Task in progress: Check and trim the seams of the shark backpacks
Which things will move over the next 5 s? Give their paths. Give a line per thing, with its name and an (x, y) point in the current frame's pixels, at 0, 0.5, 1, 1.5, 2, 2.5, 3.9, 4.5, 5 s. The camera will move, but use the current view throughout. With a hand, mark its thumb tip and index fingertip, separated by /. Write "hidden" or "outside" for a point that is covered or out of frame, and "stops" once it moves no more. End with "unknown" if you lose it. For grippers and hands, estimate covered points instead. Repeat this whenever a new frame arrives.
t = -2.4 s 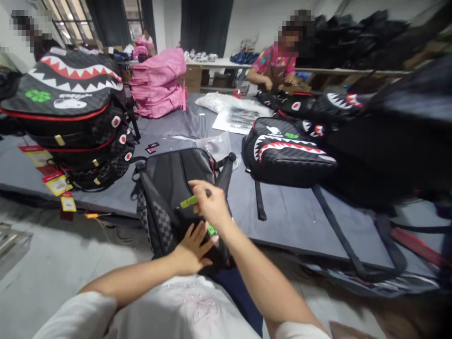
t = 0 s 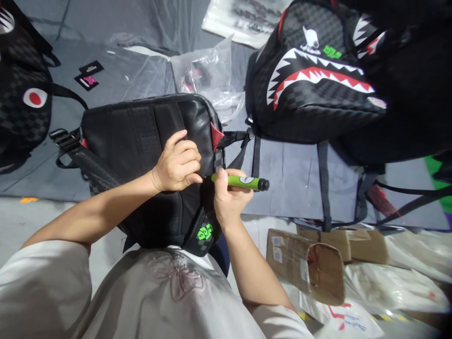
black checkered shark backpack: (152, 169) (153, 173) (158, 193) (174, 276) (185, 232) (182, 218) (169, 211) stops
green pen-shaped tool: (239, 182) (239, 177) (223, 220) (244, 290) (207, 219) (212, 227) (204, 193) (202, 193) (199, 192)
left hand: (202, 182)/(195, 170) (202, 182)/(196, 172) (195, 182)/(188, 165) (201, 257)/(181, 240) (186, 173)/(202, 134) (181, 189)/(213, 142) (183, 172)/(199, 132) stops
right hand: (219, 169)/(217, 178) (219, 166)/(218, 176) (209, 203)/(216, 187) (227, 253)/(216, 259) (196, 205)/(190, 199) (195, 218)/(196, 198) (192, 194)/(185, 186) (190, 193)/(186, 186) (184, 191)/(182, 184)

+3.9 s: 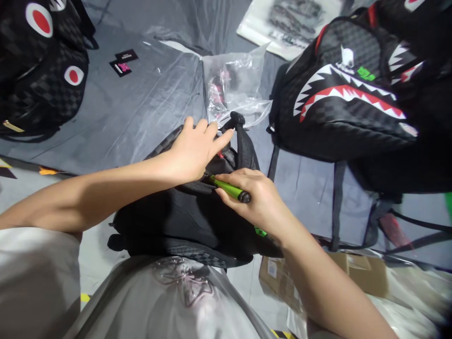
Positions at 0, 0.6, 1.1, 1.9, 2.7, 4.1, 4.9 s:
black checkered shark backpack: (187, 202) (187, 202) (187, 202) (186, 200) (186, 200) (186, 199) (198, 214)
green pen-shaped tool: (230, 189) (226, 189) (224, 188) (221, 186) (229, 187) (221, 183) (205, 188)
left hand: (207, 167)/(230, 130) (209, 168)/(230, 131) (209, 165)/(228, 132) (207, 165)/(229, 132) (209, 167)/(230, 133) (212, 166)/(229, 133) (179, 179)/(214, 129)
right hand: (217, 188)/(210, 180) (215, 187)/(210, 180) (208, 185)/(207, 178) (211, 183)/(209, 179) (215, 180)/(212, 179) (211, 178)/(208, 178) (198, 185)/(194, 181)

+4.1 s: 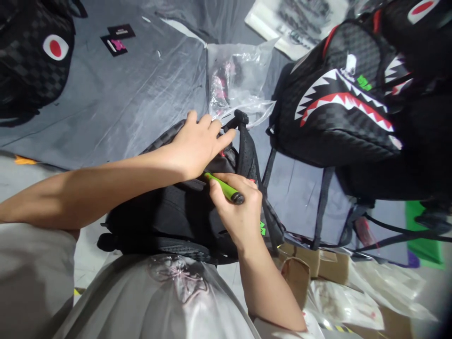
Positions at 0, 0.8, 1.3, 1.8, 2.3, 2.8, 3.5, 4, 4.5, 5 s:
black checkered shark backpack: (185, 200) (196, 216) (201, 217) (203, 217) (198, 216) (195, 212) (191, 211) (189, 210) (191, 210) (185, 212)
green pen-shaped tool: (225, 187) (207, 191) (204, 190) (196, 185) (196, 185) (196, 184) (196, 184) (200, 186) (197, 183) (232, 172)
left hand: (214, 166)/(235, 132) (178, 178)/(221, 127) (173, 166)/(219, 130) (170, 159)/(217, 131) (171, 155)/(216, 132) (173, 154)/(216, 131) (170, 153)/(216, 131) (170, 154)/(216, 131) (171, 153)/(215, 131) (174, 151)/(216, 130)
right hand: (214, 181)/(211, 180) (200, 188)/(196, 183) (195, 188)/(191, 181) (188, 183)/(185, 175) (185, 182)/(183, 172) (185, 181)/(182, 172) (185, 180)/(181, 171) (187, 183)/(178, 170) (188, 182)/(180, 169) (213, 162)/(205, 155)

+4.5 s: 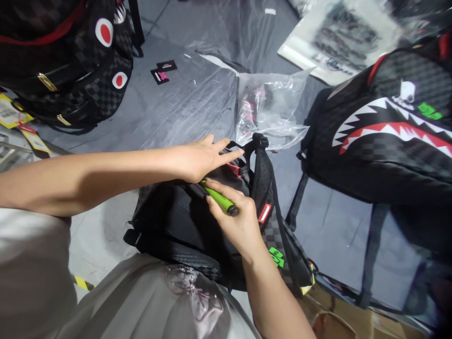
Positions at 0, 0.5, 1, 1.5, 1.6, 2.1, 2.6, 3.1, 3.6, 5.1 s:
black checkered shark backpack: (210, 226) (193, 225) (123, 126) (155, 121) (168, 137) (231, 238) (241, 249) (222, 261) (209, 248) (203, 249)
green pen-shaped tool: (220, 200) (260, 196) (173, 73) (227, 120) (239, 130) (299, 182) (329, 179) (256, 199) (203, 204) (182, 189)
small black card: (167, 66) (167, 66) (159, 59) (201, 113) (225, 136) (292, 174) (315, 170) (232, 196) hidden hidden
black card with pink logo: (160, 76) (160, 76) (158, 74) (195, 128) (208, 136) (277, 179) stops
left hand: (197, 169)/(242, 152) (201, 167)/(243, 152) (186, 172)/(206, 157) (176, 163)/(199, 151) (169, 157)/(197, 151) (186, 169)/(221, 155) (192, 178)/(230, 156) (193, 180)/(224, 146) (180, 201)/(174, 158) (178, 196)/(175, 159)
right hand: (212, 197)/(205, 184) (241, 183)/(233, 176) (178, 89)/(164, 70) (206, 136)/(190, 127) (231, 162)/(215, 149) (298, 185)/(296, 169) (315, 177)/(306, 177) (247, 194)/(234, 186) (211, 200)/(203, 201) (185, 191)/(181, 186)

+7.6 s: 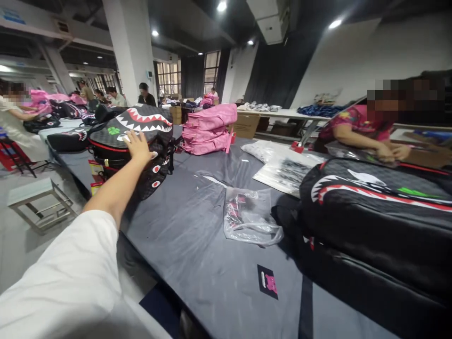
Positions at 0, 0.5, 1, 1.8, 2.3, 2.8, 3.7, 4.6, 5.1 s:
black checkered shark backpack: (133, 135) (120, 128) (157, 274) (170, 262) (170, 255) (168, 248) (166, 238) stops
green pen-shaped tool: hidden hidden (219, 289) (216, 311) (212, 315) (229, 285) (219, 260) (217, 252) (218, 255)
left hand: (156, 153)/(142, 135) (94, 102)/(93, 111) (119, 262)/(124, 245) (215, 264)/(216, 250) (211, 234)/(204, 224) (205, 255)/(203, 243) (197, 251)/(198, 249) stops

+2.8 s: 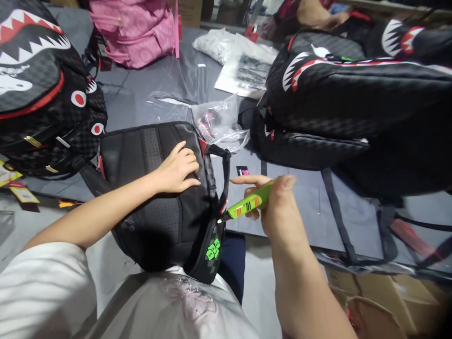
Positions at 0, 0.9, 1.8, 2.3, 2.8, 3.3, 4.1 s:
black checkered shark backpack: (159, 196) (152, 189) (152, 187) (150, 186) (152, 189) (155, 197) (199, 247)
green pen-shaped tool: (251, 201) (219, 182) (214, 176) (215, 178) (218, 181) (225, 212) (277, 279)
left hand: (201, 184)/(194, 174) (191, 184)/(191, 182) (190, 185)/(192, 183) (190, 183)/(191, 181) (190, 183)/(191, 182) (183, 187)/(182, 178) (210, 231)/(207, 218)
right hand: (285, 173)/(233, 180) (202, 176)/(204, 178) (199, 173)/(201, 178) (200, 175)/(203, 178) (201, 177)/(204, 178) (204, 202)/(202, 195) (262, 253)/(261, 251)

